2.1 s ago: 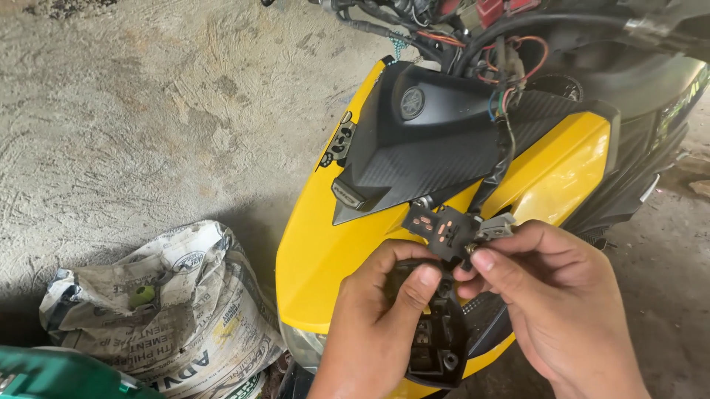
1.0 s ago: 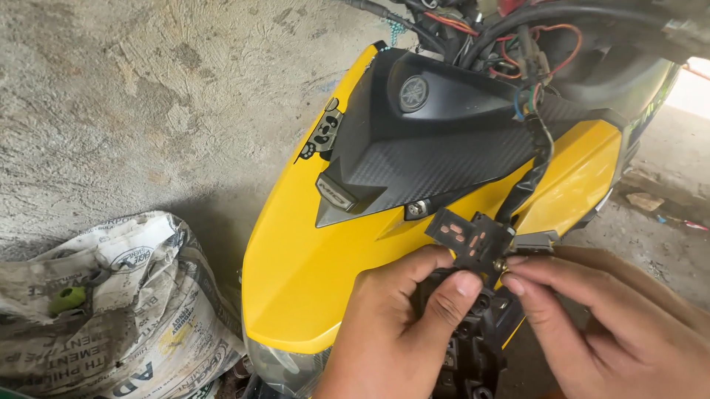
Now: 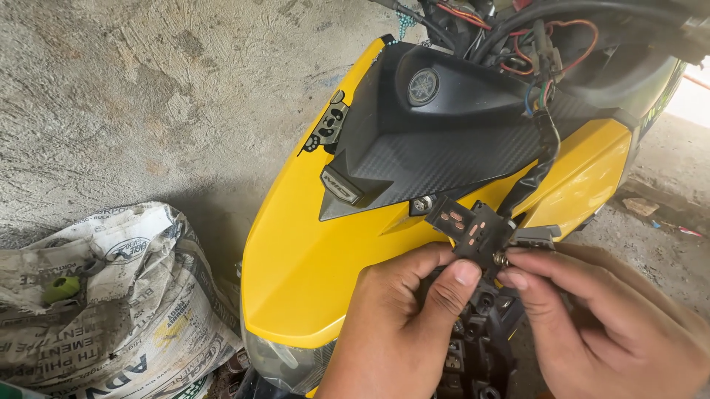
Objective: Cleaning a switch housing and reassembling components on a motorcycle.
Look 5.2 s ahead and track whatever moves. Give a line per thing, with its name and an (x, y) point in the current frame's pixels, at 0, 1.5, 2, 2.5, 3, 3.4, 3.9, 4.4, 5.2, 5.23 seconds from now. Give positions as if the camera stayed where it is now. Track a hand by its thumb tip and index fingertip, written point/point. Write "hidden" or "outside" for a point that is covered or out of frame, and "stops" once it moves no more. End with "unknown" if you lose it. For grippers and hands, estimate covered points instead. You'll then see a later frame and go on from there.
black plastic switch housing: (479, 344) (487, 344) (484, 344) (485, 342) (489, 345) (479, 348) (470, 351) (459, 350) (436, 332) (436, 330)
wired switch contact block with gray button: (477, 233) (483, 231) (478, 228) (483, 227) (484, 228) (482, 226) (484, 223) (492, 218) (472, 223) (472, 221)
small metal coil spring: (500, 259) (507, 257) (504, 254) (512, 255) (512, 254) (514, 252) (517, 249) (518, 247) hidden hidden
left hand: (472, 269)/(485, 272) (480, 270)/(488, 276) (471, 266)/(479, 273) (478, 266)/(488, 275) (477, 266)/(482, 275) (470, 266)/(479, 274) (466, 273)/(475, 272) (463, 281)/(469, 272) (446, 271)/(449, 268) (444, 268)/(445, 267)
right hand: (512, 262)/(525, 242) (518, 267)/(529, 246) (513, 263)/(531, 250) (529, 260)/(576, 226) (519, 272)/(552, 250) (510, 271)/(525, 263) (542, 275)/(544, 262) (572, 267)/(566, 263) (523, 266)/(521, 197) (521, 265)/(519, 196)

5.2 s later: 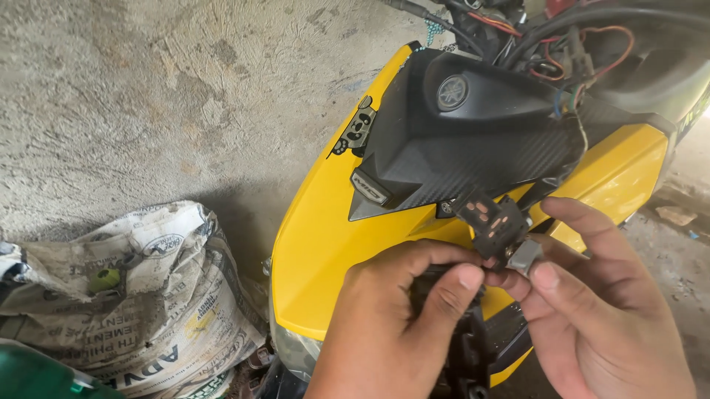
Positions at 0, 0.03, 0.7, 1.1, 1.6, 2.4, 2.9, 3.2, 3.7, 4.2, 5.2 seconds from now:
black plastic switch housing: (460, 332) (460, 331) (464, 330) (468, 330) (472, 333) (472, 323) (458, 296) (455, 293) (460, 288) (467, 276) (462, 282)
wired switch contact block with gray button: (496, 227) (496, 226) (479, 221) (477, 225) (480, 234) (482, 239) (489, 218) (466, 218) (456, 218) (462, 218) (442, 231)
left hand: (471, 273)/(473, 271) (469, 271)/(469, 270) (456, 248)/(467, 268) (458, 248)/(477, 266) (469, 255)/(471, 267) (464, 256)/(464, 255) (426, 227)/(441, 231) (418, 228)/(429, 218) (423, 233)/(426, 197) (426, 263)/(441, 206) (403, 265)/(439, 216)
right hand: (548, 271)/(546, 203) (547, 271)/(545, 202) (531, 265)/(537, 203) (522, 268)/(517, 203) (519, 277)/(502, 214) (521, 283)/(512, 221) (500, 261)/(521, 199) (477, 255)/(495, 200) (469, 259)/(486, 202) (490, 260)/(491, 207) (471, 248)/(431, 182)

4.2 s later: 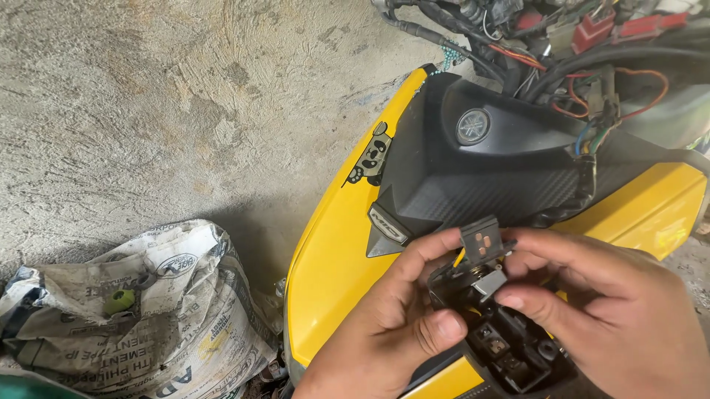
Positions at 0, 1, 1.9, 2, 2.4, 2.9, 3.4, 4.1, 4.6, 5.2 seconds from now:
black plastic switch housing: (499, 327) (495, 335) (508, 321) (510, 323) (511, 324) (507, 324) (495, 318) (490, 314) (480, 312) (491, 315)
wired switch contact block with gray button: (484, 249) (470, 275) (506, 300) (510, 302) (518, 308) (522, 322) (500, 313) (495, 306) (483, 302) (488, 309)
left hand: (458, 317)/(466, 243) (434, 322)/(463, 254) (466, 330)/(476, 250) (466, 333)/(477, 250) (467, 332)/(479, 249) (466, 350)/(480, 253) (472, 348)/(479, 256) (477, 339)/(482, 252) (472, 332)/(471, 252) (470, 335)/(468, 250)
right hand: (515, 297)/(515, 240) (500, 293)/(458, 224) (571, 329)/(557, 297) (573, 331)/(561, 305) (568, 337)/(556, 315) (566, 355)/(571, 349) (569, 383)/(515, 316) (569, 383)/(514, 315) (548, 367)/(557, 348) (565, 366)/(536, 338)

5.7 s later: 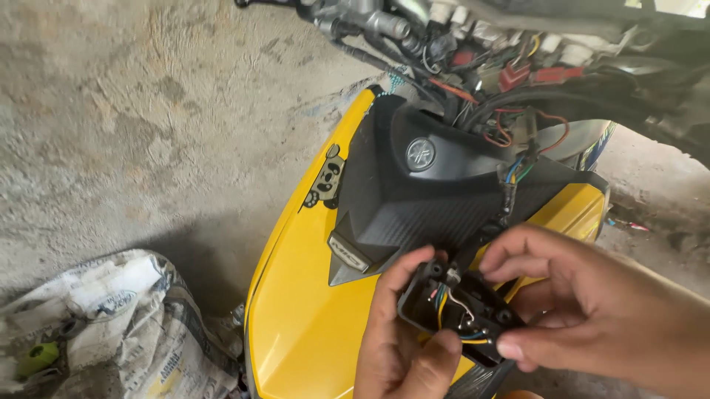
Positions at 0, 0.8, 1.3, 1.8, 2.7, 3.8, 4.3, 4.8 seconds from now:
black plastic switch housing: (459, 313) (459, 298) (479, 301) (463, 288) (439, 278) (429, 280) (429, 288) (437, 279)
wired switch contact block with gray button: (457, 310) (459, 300) (473, 302) (461, 286) (434, 268) (425, 276) (426, 281) (439, 277)
left hand: (450, 330)/(424, 253) (436, 287)/(449, 243) (459, 296)/(475, 242) (444, 292)/(435, 236) (429, 292)/(411, 223) (418, 289)/(392, 242) (422, 296)/(394, 249) (426, 285)/(389, 248)
right hand: (507, 342)/(486, 268) (488, 324)/(488, 272) (482, 302)/(469, 274) (474, 291)/(465, 277) (436, 285)/(425, 265) (465, 349)/(452, 298) (465, 348)/(455, 314) (474, 320)/(469, 289)

